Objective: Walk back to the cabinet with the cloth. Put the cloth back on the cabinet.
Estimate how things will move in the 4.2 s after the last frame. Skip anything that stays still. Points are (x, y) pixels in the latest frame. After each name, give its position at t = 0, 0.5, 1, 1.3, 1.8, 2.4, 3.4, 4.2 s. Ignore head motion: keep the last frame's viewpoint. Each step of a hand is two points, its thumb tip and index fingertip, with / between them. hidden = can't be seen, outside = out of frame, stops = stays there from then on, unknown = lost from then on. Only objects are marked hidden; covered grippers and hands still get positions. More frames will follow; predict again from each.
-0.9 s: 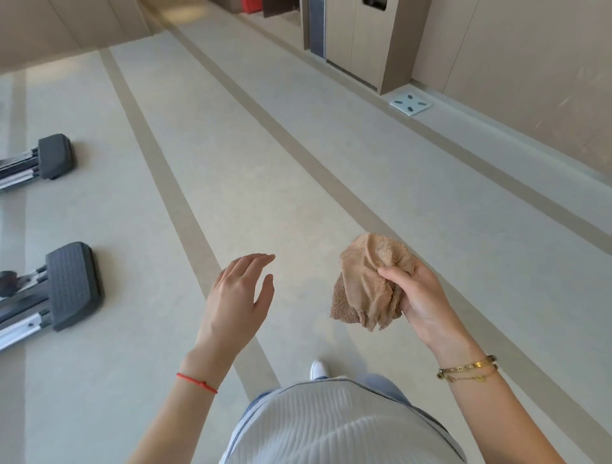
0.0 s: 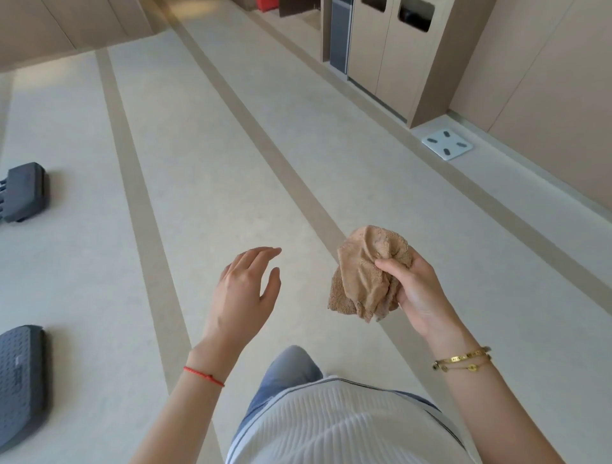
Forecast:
brown cloth: (367, 273) (345, 135) (342, 72) (352, 39) (361, 1) outside outside outside
left hand: (271, 271)/(276, 254) (275, 130)/(279, 122) (296, 60)/(300, 56) (311, 28)/(314, 25) outside outside outside outside
right hand: (376, 262)/(375, 253) (350, 126)/(349, 121) (347, 64)/(347, 64) (355, 31)/(356, 31) outside outside outside outside

